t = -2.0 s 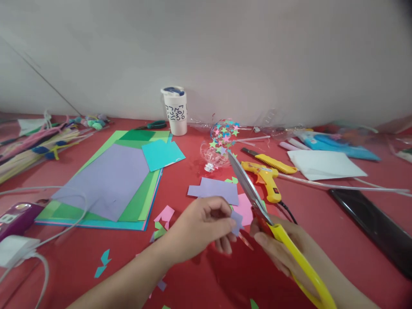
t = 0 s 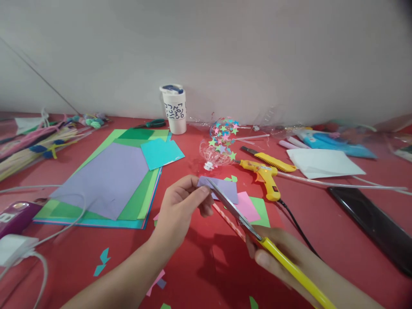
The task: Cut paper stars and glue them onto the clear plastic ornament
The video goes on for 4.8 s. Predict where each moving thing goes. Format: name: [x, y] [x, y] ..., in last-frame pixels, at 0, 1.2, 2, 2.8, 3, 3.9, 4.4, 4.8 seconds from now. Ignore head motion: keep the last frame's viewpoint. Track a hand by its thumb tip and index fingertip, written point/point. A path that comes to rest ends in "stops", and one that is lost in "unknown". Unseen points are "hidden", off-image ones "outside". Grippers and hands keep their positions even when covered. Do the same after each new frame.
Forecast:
right hand: [251, 247]/[264, 259] [249, 243]/[269, 257] [249, 242]/[266, 254] [254, 249]/[263, 255] [253, 248]/[263, 254] [261, 249]/[272, 258] [251, 240]/[269, 257] [247, 239]/[268, 256]

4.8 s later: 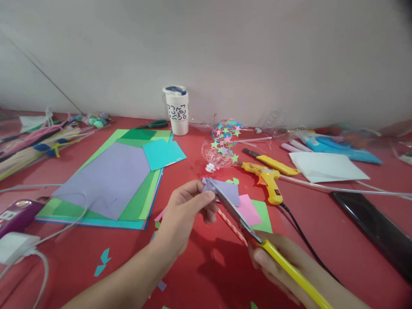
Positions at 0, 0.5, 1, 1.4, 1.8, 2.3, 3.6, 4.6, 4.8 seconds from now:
small purple paper star: [210, 187] [208, 184] [207, 182] [204, 178] [207, 182] stops
left hand: [216, 192]/[211, 202] [211, 187]/[207, 196] [210, 184]/[211, 190] [205, 182]/[204, 190] [209, 186]/[206, 194] stops
right hand: [249, 243]/[271, 260] [250, 241]/[270, 258] [247, 237]/[264, 254] [253, 243]/[266, 260] [255, 254]/[266, 265] [263, 255]/[277, 268] [255, 250]/[270, 265] [251, 248]/[274, 263] [250, 248]/[274, 263]

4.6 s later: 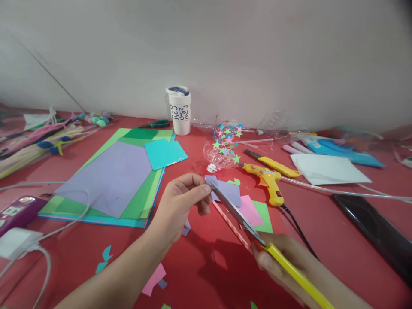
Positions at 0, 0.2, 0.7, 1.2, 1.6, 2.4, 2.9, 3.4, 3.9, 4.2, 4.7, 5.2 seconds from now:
left hand: [212, 186]/[206, 194] [212, 186]/[207, 194] [210, 185]/[207, 193] [211, 186]/[209, 195] [214, 188]/[209, 197] [216, 193]/[212, 201] [217, 193]/[213, 199] [216, 191]/[214, 198] [213, 189]/[208, 196] [213, 185]/[211, 192] [208, 183]/[207, 190] [210, 186]/[207, 190]
right hand: [253, 247]/[274, 263] [252, 248]/[275, 264] [255, 246]/[270, 262] [255, 247]/[271, 261] [254, 248]/[270, 264] [253, 245]/[265, 268] [253, 244]/[271, 264] [248, 242]/[269, 260] [248, 241]/[268, 258] [243, 242]/[267, 257] [252, 246]/[267, 259] [264, 256]/[271, 269]

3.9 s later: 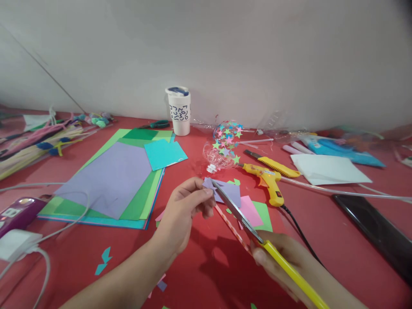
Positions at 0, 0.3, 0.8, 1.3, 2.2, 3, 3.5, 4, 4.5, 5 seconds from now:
left hand: [213, 190]/[207, 197] [213, 186]/[211, 193] [208, 184]/[206, 191] [209, 187]/[207, 191] [215, 187]/[212, 193] [210, 186]/[207, 191] [210, 187]/[208, 193] [209, 186]/[208, 193] [208, 186]/[206, 193] [207, 183]/[207, 189]
right hand: [248, 242]/[268, 259] [243, 243]/[267, 258] [252, 247]/[268, 260] [264, 258]/[271, 271] [254, 246]/[269, 262] [255, 250]/[274, 265] [257, 251]/[273, 269] [253, 250]/[269, 269] [256, 248]/[269, 264] [253, 249]/[270, 262]

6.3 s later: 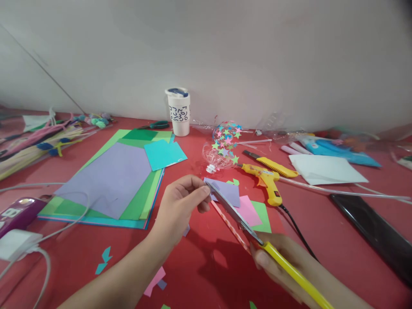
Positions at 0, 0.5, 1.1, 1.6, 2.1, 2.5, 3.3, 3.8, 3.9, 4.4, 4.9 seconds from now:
yellow-handled scissors: [260, 243] [258, 241] [258, 242] [258, 242] [258, 242] [261, 232] [199, 228] [190, 223] stops
small purple paper star: [209, 185] [209, 186] [211, 187] [210, 187] [210, 186] [203, 182] [197, 179] [219, 196] [220, 197] [224, 198] [229, 195]
left hand: [210, 187]/[208, 196] [213, 189]/[209, 198] [214, 189]/[210, 199] [213, 188]/[210, 198] [213, 189]/[210, 198] [202, 183]/[201, 189] [197, 178]/[194, 185] [223, 197]/[215, 202] [223, 199]/[217, 204] [228, 193]/[222, 209] [226, 190]/[223, 195]
right hand: [254, 247]/[273, 262] [253, 246]/[268, 261] [249, 243]/[269, 261] [248, 244]/[268, 259] [246, 243]/[268, 260] [245, 238]/[262, 252] [223, 254]/[210, 239] [225, 200]/[223, 198] [225, 202]/[225, 203] [233, 202]/[230, 207] [233, 206]/[233, 205]

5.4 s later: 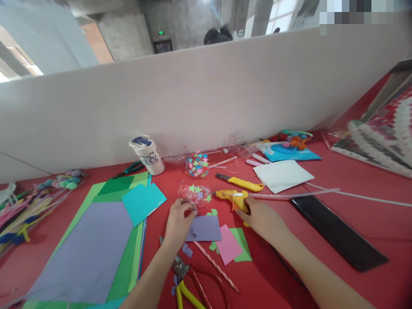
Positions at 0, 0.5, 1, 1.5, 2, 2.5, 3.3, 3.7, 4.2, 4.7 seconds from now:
small purple paper star: [195, 210] hidden hidden hidden hidden hidden [199, 233] [202, 212] [204, 217] [202, 214]
yellow hot glue gun: [236, 197] [236, 197] [253, 194] [253, 198] [251, 201] [253, 199] [259, 209] [259, 226] [262, 223] [257, 227]
clear plastic ornament with paper stars: [195, 196] [211, 228] [217, 234] [221, 240] [226, 249] [208, 225] [212, 218] [200, 215] [199, 212] [198, 216]
left hand: [196, 211]/[198, 212] [200, 244]/[206, 246] [201, 244]/[207, 249] [205, 255]/[211, 262] [208, 261]/[215, 266] [200, 247]/[206, 247] [200, 228]/[198, 225] [201, 213]/[195, 206] [202, 216]/[201, 215] [196, 215]/[198, 210]
right hand: [239, 209]/[243, 207] [237, 203]/[241, 204] [246, 206]/[249, 215] [244, 209]/[244, 213] [243, 211]/[243, 216] [245, 210]/[244, 216] [249, 221]/[243, 222] [247, 234]/[249, 246] [255, 228]/[249, 247] [243, 233]/[246, 247]

